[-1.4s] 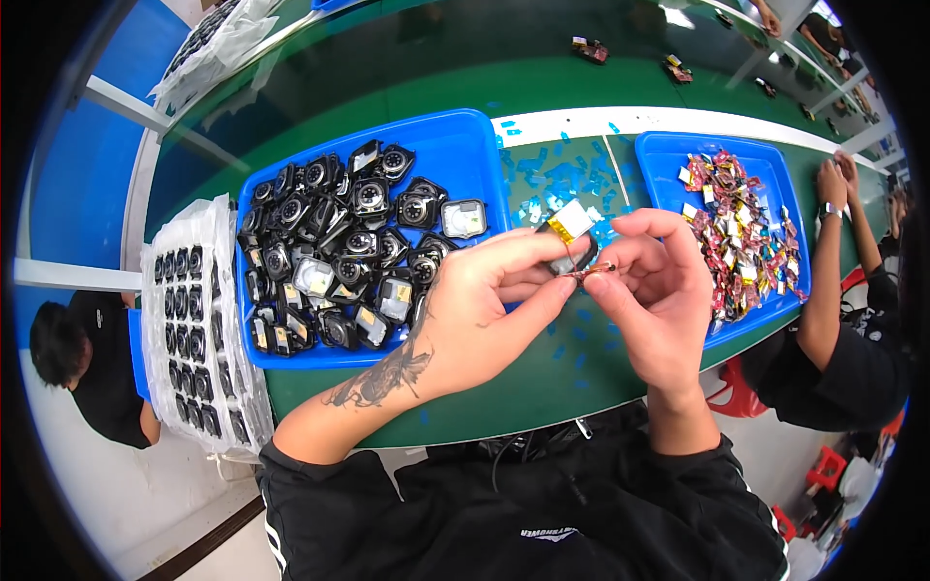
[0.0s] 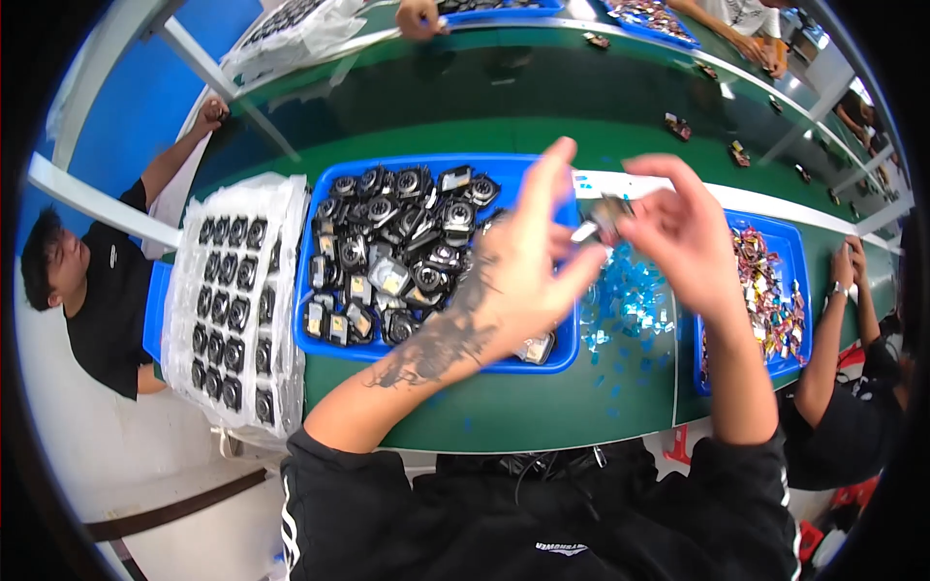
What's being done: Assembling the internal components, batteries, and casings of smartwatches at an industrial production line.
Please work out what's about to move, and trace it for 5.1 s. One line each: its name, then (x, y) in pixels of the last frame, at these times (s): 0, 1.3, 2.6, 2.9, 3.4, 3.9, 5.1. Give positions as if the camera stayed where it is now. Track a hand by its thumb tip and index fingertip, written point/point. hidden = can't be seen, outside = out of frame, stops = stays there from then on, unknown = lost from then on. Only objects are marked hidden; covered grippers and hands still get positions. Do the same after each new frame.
black smartwatch casing with circuit board and battery attached: (607, 219) (642, 142) stops
black smartwatch casing: hidden (580, 276) (645, 321) (668, 318) (621, 296) (609, 289) (605, 294)
red circuit board with wired battery: hidden hidden hidden (799, 247) (659, 311) (645, 308) (644, 314)
left hand: (586, 250)/(565, 154) (591, 273)/(587, 257) (644, 345)/(659, 309) (663, 343)/(683, 299) (649, 335)/(645, 314) (632, 321)/(633, 309) (624, 322)/(627, 317)
right hand: (621, 226)/(628, 177) (731, 278)/(740, 264) (746, 292)/(749, 279) (808, 248)/(805, 248) (668, 299)/(669, 297) (655, 297)/(665, 298) (659, 313)/(658, 280)

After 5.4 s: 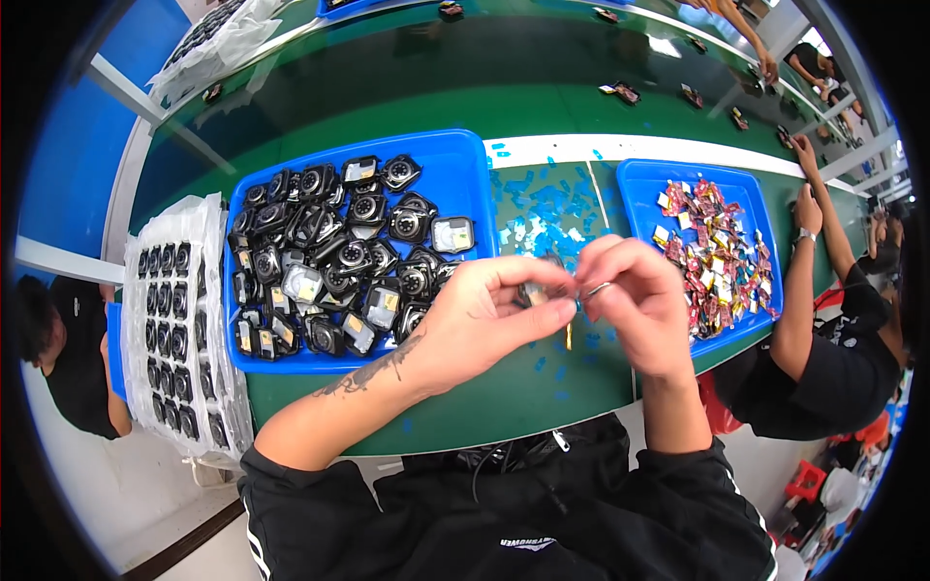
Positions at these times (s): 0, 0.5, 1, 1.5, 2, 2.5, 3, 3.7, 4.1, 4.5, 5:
black smartwatch casing: (538, 283) (522, 262) (543, 245) (571, 257) (570, 253) (568, 254) (570, 262) (557, 253) (559, 228) (564, 263) (548, 284)
red circuit board with wired battery: (580, 298) (590, 276) (558, 300) (566, 296) (568, 295) (569, 300) (561, 318) (571, 290) (582, 279) (589, 298) (575, 298)
left hand: (561, 309)/(573, 289) (534, 263)/(529, 214) (530, 244)/(518, 233) (545, 277)/(549, 236) (552, 284)/(557, 237) (554, 293)/(557, 232) (551, 302)/(564, 244) (541, 281)/(539, 227) (533, 277)/(560, 235) (543, 299)/(564, 277) (542, 312)/(549, 293)
right hand: (598, 294)/(594, 280) (603, 291)/(591, 267) (559, 306)/(565, 292) (576, 280)/(582, 266) (574, 275)/(583, 270) (570, 273)/(575, 263) (576, 285)/(582, 280) (585, 265)/(609, 237) (598, 285)/(598, 269) (600, 280)/(599, 286) (579, 295)/(587, 277)

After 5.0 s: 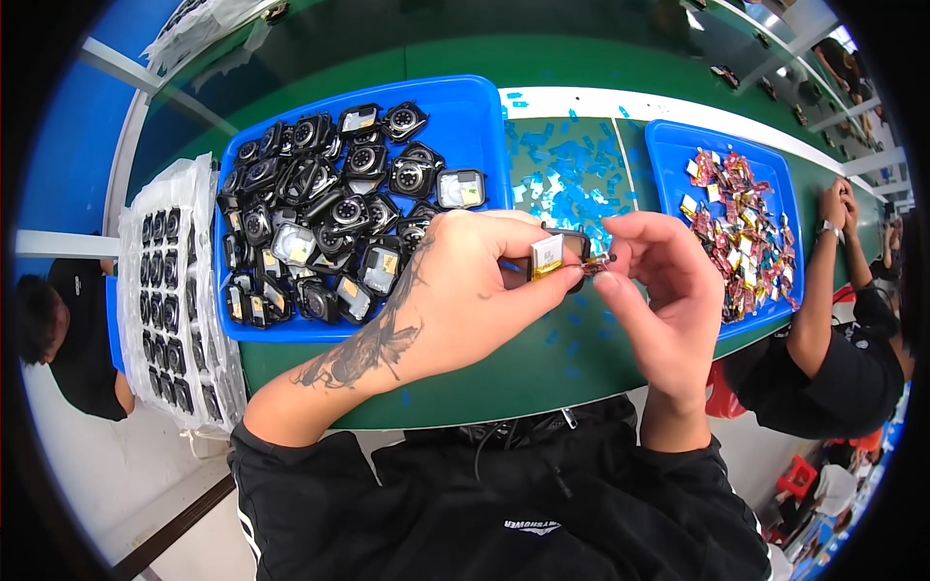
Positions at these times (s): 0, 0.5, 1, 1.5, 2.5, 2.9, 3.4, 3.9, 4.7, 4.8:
black smartwatch casing: (564, 247) (569, 216) (584, 232) (616, 199) (626, 56) stops
red circuit board with wired battery: (593, 264) (583, 243) (592, 236) (618, 204) (623, 49) stops
black smartwatch casing: hidden hidden hidden hidden hidden (390, 122) (554, 174) (593, 230) (439, 144) (436, 144)
left hand: (557, 279)/(565, 258) (564, 262)/(583, 206) (566, 258)/(585, 197) (559, 238)/(540, 140) unknown
right hand: (601, 263)/(610, 243) (598, 248)/(631, 220) (592, 244)/(627, 220) (584, 221)/(604, 157) (358, 179)/(323, 156) (418, 147)/(411, 127) (573, 210)/(573, 189) (601, 265)/(608, 249) (437, 162)/(443, 152) (437, 162)/(443, 152)

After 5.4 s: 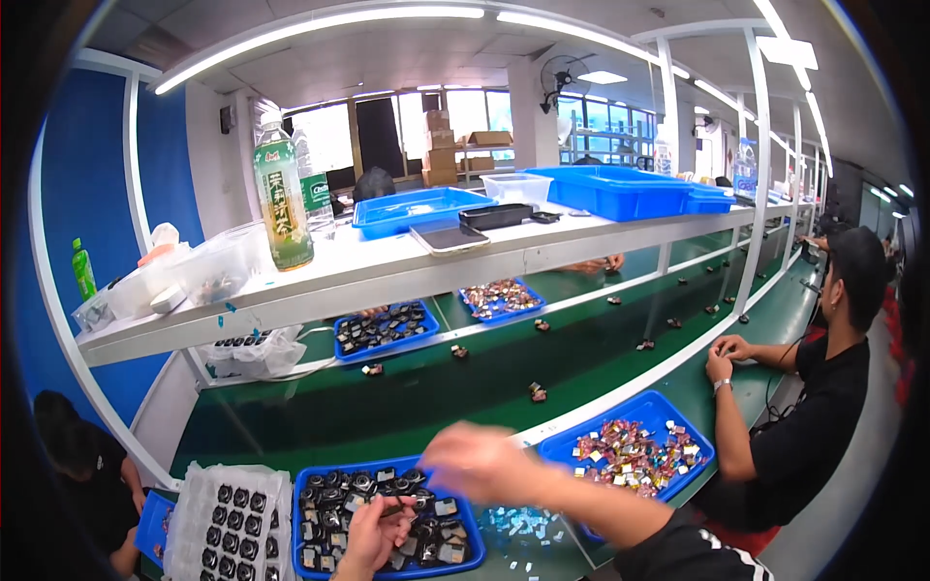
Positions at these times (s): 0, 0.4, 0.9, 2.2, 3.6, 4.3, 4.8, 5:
black smartwatch casing: (479, 391) (525, 293) (579, 159) hidden hidden hidden hidden hidden
black smartwatch casing: (392, 510) (397, 505) (419, 512) (400, 521) (455, 519) (438, 523) hidden hidden
left hand: (376, 496)/(407, 500) (396, 499)/(405, 494) (402, 508)/(428, 505) (380, 520)/(395, 503) (434, 516)/(456, 503) (432, 528)/(434, 517) (425, 544)/(440, 534) (425, 535)/(442, 530)
right hand: (440, 481)/(431, 463) (594, 208)/(589, 205) (585, 171)/(585, 165) (424, 555)/(421, 544) (466, 523)/(463, 507) (451, 526)/(453, 516) (455, 566)/(451, 556) (462, 563)/(460, 552)

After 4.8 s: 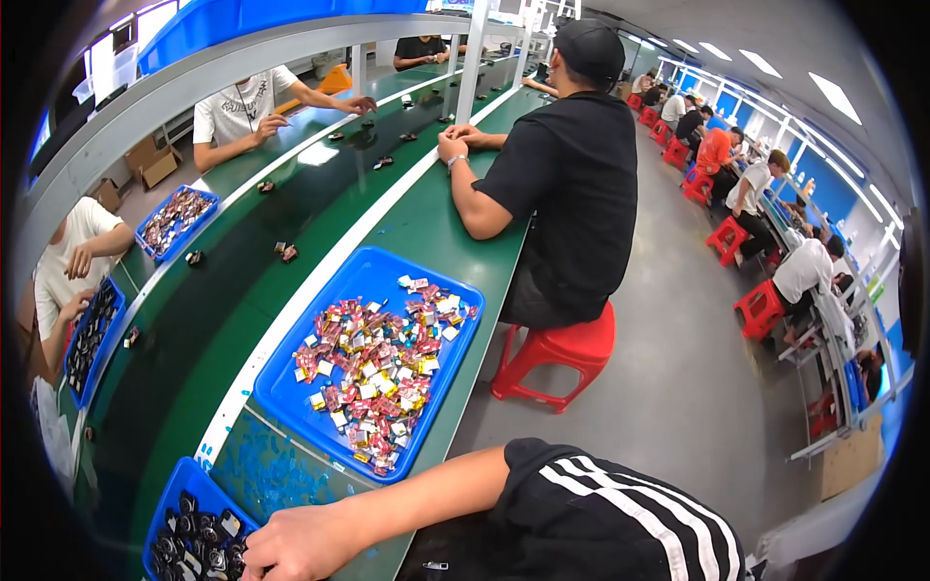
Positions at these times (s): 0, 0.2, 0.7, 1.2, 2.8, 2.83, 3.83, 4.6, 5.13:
black smartwatch casing: hidden hidden hidden (273, 553) (269, 513) (270, 515) (217, 518) (236, 517) (218, 520)
left hand: (258, 575)/(259, 551) (244, 572)/(255, 549) outside (257, 558)/(295, 554) (294, 516)/(289, 505) (294, 516)/(289, 505) (221, 514)/(203, 494) (252, 528)/(226, 504) (200, 523)/(216, 509)
right hand: outside outside outside (281, 548)/(292, 542) (279, 502)/(279, 492) (279, 500)/(279, 490) (257, 478)/(255, 482) (253, 524)/(250, 521) (262, 538)/(249, 533)

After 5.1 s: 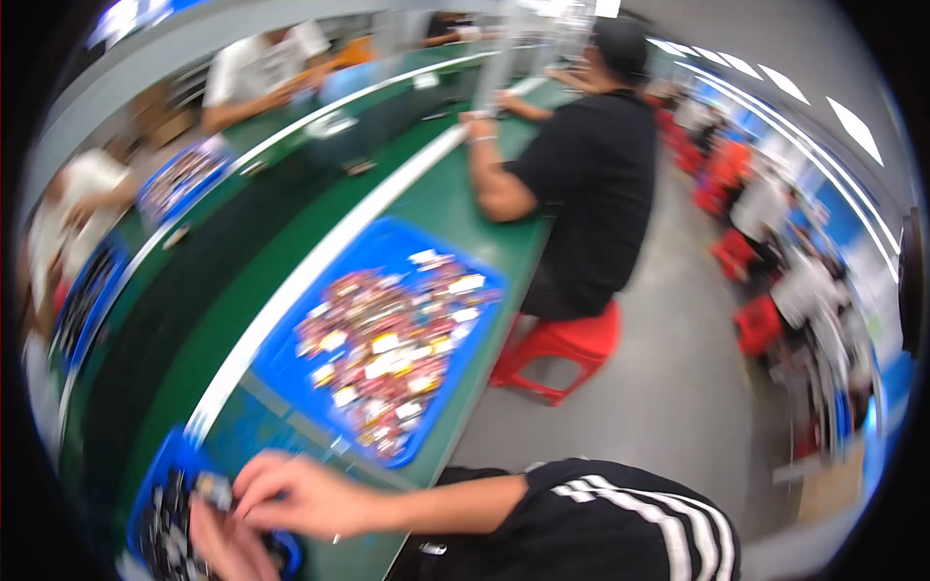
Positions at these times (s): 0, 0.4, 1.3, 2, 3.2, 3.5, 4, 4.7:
black smartwatch casing: (215, 492) (260, 465) (258, 470) (260, 479) (224, 470) (226, 471) (252, 483) (271, 488)
red circuit board with wired battery: hidden (283, 499) (276, 504) (276, 508) (239, 495) (250, 492) (277, 505) (293, 504)
left hand: (195, 495)/(213, 479) (260, 484)/(253, 450) (271, 495)/(253, 456) (268, 502)/(251, 467) (248, 499)/(225, 469) (248, 498)/(227, 471) (265, 505)/(252, 490) (289, 512)/(275, 501)
right hand: (263, 516)/(249, 510) (281, 476)/(267, 462) (268, 479)/(267, 476) (273, 484)/(276, 481) (256, 501)/(240, 497) (281, 507)/(258, 504) (293, 519)/(279, 502) (294, 498)/(285, 476)

